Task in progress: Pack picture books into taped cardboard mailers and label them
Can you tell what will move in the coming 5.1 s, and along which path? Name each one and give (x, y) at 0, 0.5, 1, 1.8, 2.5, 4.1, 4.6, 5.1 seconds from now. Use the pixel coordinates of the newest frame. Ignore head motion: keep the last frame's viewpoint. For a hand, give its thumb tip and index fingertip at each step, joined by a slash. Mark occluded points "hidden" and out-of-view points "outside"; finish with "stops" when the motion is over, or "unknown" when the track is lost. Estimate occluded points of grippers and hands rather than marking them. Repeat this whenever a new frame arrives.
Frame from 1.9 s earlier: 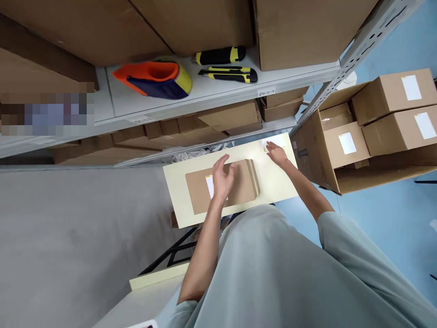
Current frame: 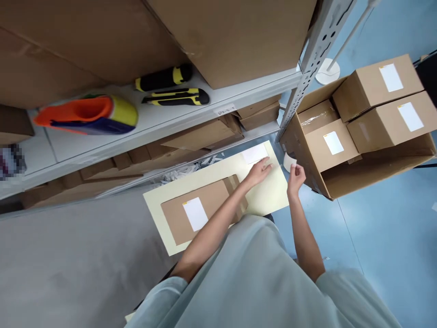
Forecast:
white shipping label: (290, 163) (212, 230) (164, 271) (134, 267) (164, 274) (163, 256) (162, 253) (180, 249)
left hand: (273, 165)/(272, 158) (202, 241)/(205, 244) (106, 290)/(141, 265) (111, 323)/(133, 300) (128, 307)/(141, 296) unknown
right hand: (294, 164)/(292, 166) (209, 240)/(202, 231) (141, 282)/(165, 270) (95, 295)/(142, 275) (147, 274)/(162, 258) (156, 283)/(170, 275) (169, 280)/(174, 279) (186, 252)/(198, 244)

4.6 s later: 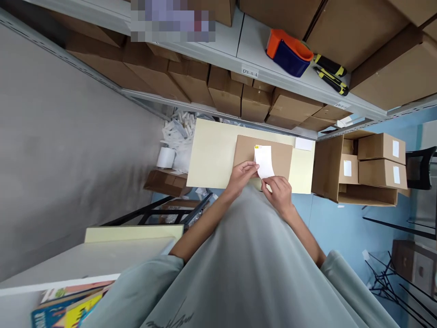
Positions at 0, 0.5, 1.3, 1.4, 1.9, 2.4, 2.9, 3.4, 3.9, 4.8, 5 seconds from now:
white shipping label: (264, 161) (267, 168) (254, 175) (254, 171) (261, 159) stops
left hand: (261, 164)/(257, 166) (268, 169)/(261, 171) (262, 173)/(262, 170) (259, 173)/(259, 172) (254, 163)/(253, 168) (254, 160)/(253, 166) (255, 159)/(254, 166) (258, 160)/(255, 154) (256, 171)/(257, 147) (248, 169)/(236, 147) (241, 170)/(230, 157)
right hand: (262, 182)/(260, 184) (277, 171)/(276, 173) (271, 183)/(269, 186) (272, 179)/(270, 182) (270, 163)/(269, 167) (269, 162)/(268, 166) (269, 162)/(267, 165) (265, 161)/(267, 154) (263, 169)/(269, 149) (271, 167)/(284, 156) (280, 169)/(287, 164)

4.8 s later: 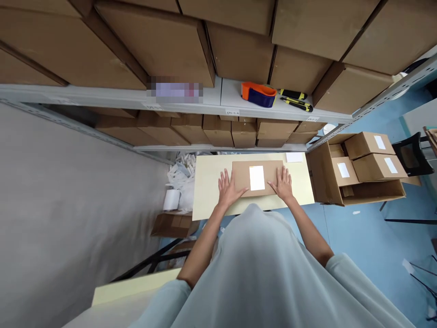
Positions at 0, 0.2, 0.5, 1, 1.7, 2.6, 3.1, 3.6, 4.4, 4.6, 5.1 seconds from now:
brown cardboard mailer box: (258, 178) (258, 179) (257, 179) (297, 193) (372, 217) (373, 154) (353, 140) (351, 141) (350, 148) stops
white shipping label: (257, 178) (257, 178) (256, 179) (297, 191) (370, 215) (373, 153) (351, 138) (351, 139) (352, 144) stops
left hand: (247, 188)/(233, 172) (241, 191)/(230, 182) (239, 194)/(237, 184) (270, 197)/(269, 187) (355, 217)/(341, 203) (357, 165)/(350, 156) (340, 147)/(334, 144) (344, 151)/(333, 146) (333, 192)/(328, 186) (313, 224)/(308, 215) outside
right hand: (268, 182)/(277, 169) (276, 182)/(283, 177) (278, 186)/(278, 182) (321, 222)/(324, 210) (392, 249)/(390, 238) (395, 166)/(388, 163) (371, 144)/(363, 143) (363, 150)/(361, 148) (355, 183)/(344, 180) (334, 206)/(322, 200) (244, 327)/(235, 306)

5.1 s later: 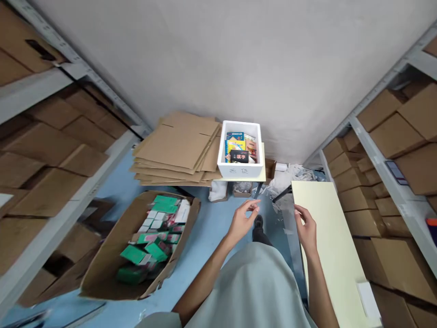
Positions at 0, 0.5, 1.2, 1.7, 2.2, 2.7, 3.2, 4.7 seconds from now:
yellow picture book: (236, 149) (236, 149) (231, 147) (230, 135) (259, 153) (309, 200) (364, 239) (361, 205)
left hand: (258, 208)/(261, 202) (229, 156)/(230, 155) (230, 150)/(231, 148) (221, 141)/(218, 138) (250, 149)/(251, 155) (307, 187)/(303, 192) (375, 230)/(359, 230) (362, 191)/(356, 202)
right hand: (296, 211)/(293, 207) (246, 149)/(243, 149) (235, 143)/(234, 140) (236, 129)/(233, 129) (267, 133)/(267, 140) (316, 199)/(313, 202) (380, 248)/(374, 248) (379, 205)/(371, 206)

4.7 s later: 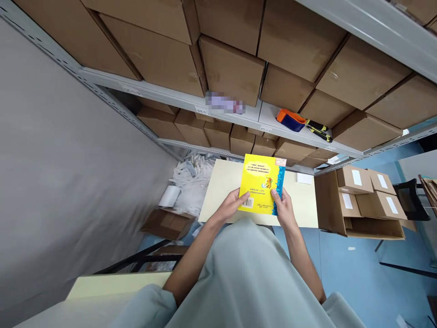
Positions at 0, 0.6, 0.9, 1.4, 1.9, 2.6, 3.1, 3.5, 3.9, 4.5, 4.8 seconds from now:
yellow picture book: (262, 185) (255, 176) (269, 180) (259, 193) (256, 183) (270, 201) (255, 187) (272, 194) (268, 201) (265, 207) (263, 197)
left hand: (251, 193)/(257, 190) (255, 191)/(253, 184) (263, 210)/(264, 189) (252, 202)/(253, 196) (256, 196)/(253, 191) (260, 210)/(264, 202) (256, 197)/(253, 196) (267, 219)/(268, 201) (259, 206)/(259, 200) (247, 200)/(250, 197) (246, 201)/(248, 189)
right hand: (273, 190)/(267, 183) (257, 197)/(262, 180) (268, 192)/(265, 189) (272, 201)/(264, 192) (261, 208)/(265, 187) (282, 215)/(273, 205) (279, 202)/(280, 186) (275, 206)/(271, 201) (280, 208)/(274, 200) (278, 211)/(276, 197) (284, 198)/(281, 185)

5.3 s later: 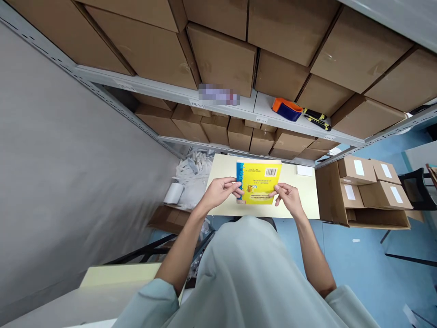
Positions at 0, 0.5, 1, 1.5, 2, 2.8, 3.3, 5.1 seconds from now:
yellow picture book: (258, 183) (253, 186) (227, 177) (224, 168) stops
white bubble wrap sheet: (193, 191) (193, 191) (193, 191) (193, 191) (193, 191) (193, 191) (193, 191) (172, 197)
left hand: (243, 184)/(241, 187) (230, 176)/(237, 185) (215, 182)/(218, 175) (214, 172)/(214, 169) (216, 193)/(218, 195) (179, 201)/(182, 200) (184, 206)/(185, 206) (181, 202)/(184, 202)
right hand: (275, 185)/(271, 187) (271, 180)/(263, 185) (233, 178)/(234, 174) (230, 171)/(231, 169) (236, 184)/(238, 185) (185, 181)/(190, 182) (193, 184)/(196, 182) unknown

